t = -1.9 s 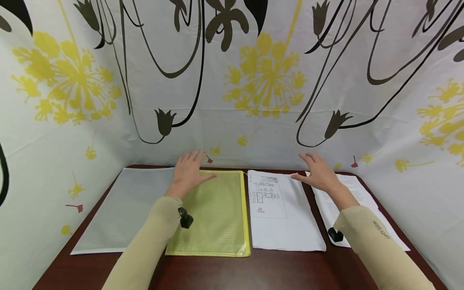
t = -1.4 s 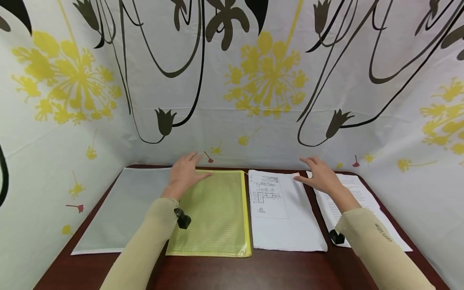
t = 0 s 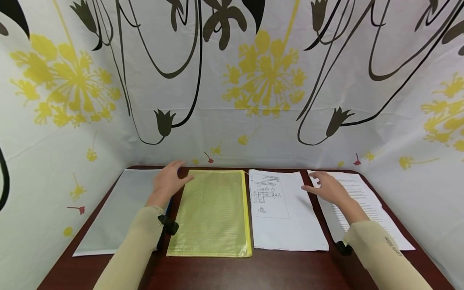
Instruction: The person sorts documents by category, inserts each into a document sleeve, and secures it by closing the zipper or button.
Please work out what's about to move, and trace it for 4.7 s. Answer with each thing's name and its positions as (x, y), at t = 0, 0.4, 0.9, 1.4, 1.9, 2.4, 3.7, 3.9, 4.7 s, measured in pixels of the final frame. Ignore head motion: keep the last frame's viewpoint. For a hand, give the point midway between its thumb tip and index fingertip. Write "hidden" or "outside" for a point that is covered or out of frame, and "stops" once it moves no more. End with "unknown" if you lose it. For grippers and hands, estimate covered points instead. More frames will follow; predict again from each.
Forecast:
white papers with printed diagram: (284, 207) (284, 207) (284, 207) (284, 207) (284, 207) (284, 207) (288, 203) (289, 198) (273, 187)
left hand: (193, 170) (187, 173) (180, 177) (174, 184) (174, 194) (173, 199) (166, 194) stops
right hand: (310, 181) (311, 184) (313, 186) (313, 194) (312, 200) (312, 201) (315, 191) (318, 185) (305, 176)

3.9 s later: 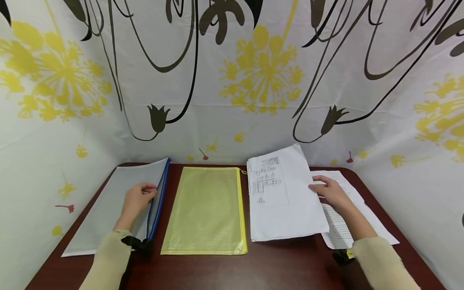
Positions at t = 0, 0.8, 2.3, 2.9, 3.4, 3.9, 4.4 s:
white papers with printed diagram: (284, 195) (269, 184) (213, 202) (206, 203) (200, 197) (196, 197) (192, 197)
right hand: (313, 182) (300, 174) (244, 184) (237, 185) (232, 181) (229, 182) (226, 183)

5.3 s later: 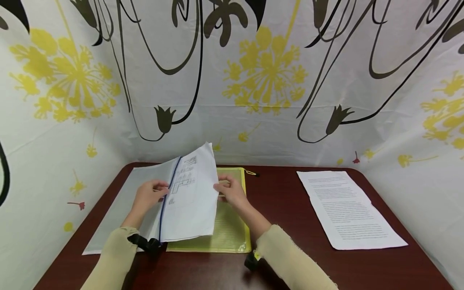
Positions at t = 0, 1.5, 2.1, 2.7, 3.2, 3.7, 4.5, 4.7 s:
white papers with printed diagram: (185, 197) (179, 200) (175, 200) (170, 201) (166, 201) (163, 201) (154, 201) (152, 202)
right hand: (219, 182) (213, 189) (209, 189) (204, 191) (200, 192) (196, 193) (187, 194) (184, 193)

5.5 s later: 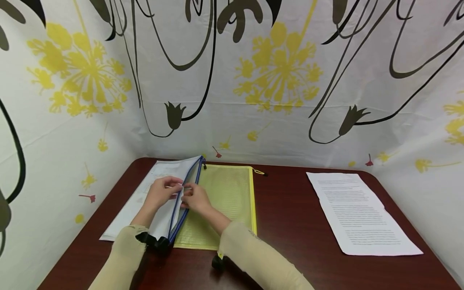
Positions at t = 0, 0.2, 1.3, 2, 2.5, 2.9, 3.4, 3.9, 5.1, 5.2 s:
clear document pouch with blue zipper: (152, 198) (151, 198) (154, 199) (154, 200) (160, 201) stops
left hand: (186, 184) (185, 185) (185, 186) (188, 189) (195, 192) (199, 196) (201, 174) stops
right hand: (186, 193) (185, 193) (208, 162) (209, 163) (214, 169) (214, 170) (216, 170) (216, 174) (217, 178) (217, 178)

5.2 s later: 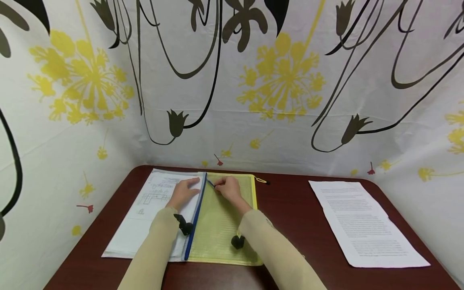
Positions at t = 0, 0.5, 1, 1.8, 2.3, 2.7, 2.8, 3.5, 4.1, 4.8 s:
right hand: (219, 187) (220, 189) (217, 192) (218, 198) (219, 204) (219, 208) (219, 209) (217, 221) (217, 230) (214, 246)

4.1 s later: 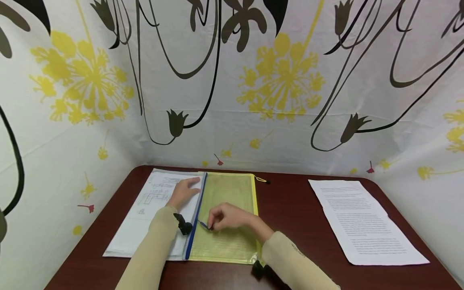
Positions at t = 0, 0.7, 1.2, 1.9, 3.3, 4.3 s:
clear document pouch with blue zipper: (160, 210) (159, 210) (159, 211) (160, 211) (145, 211) (146, 210)
left hand: (203, 184) (203, 184) (203, 184) (205, 185) (193, 186) (222, 176)
right hand: (217, 229) (214, 245) (211, 259) (212, 263) (256, 233) (312, 213)

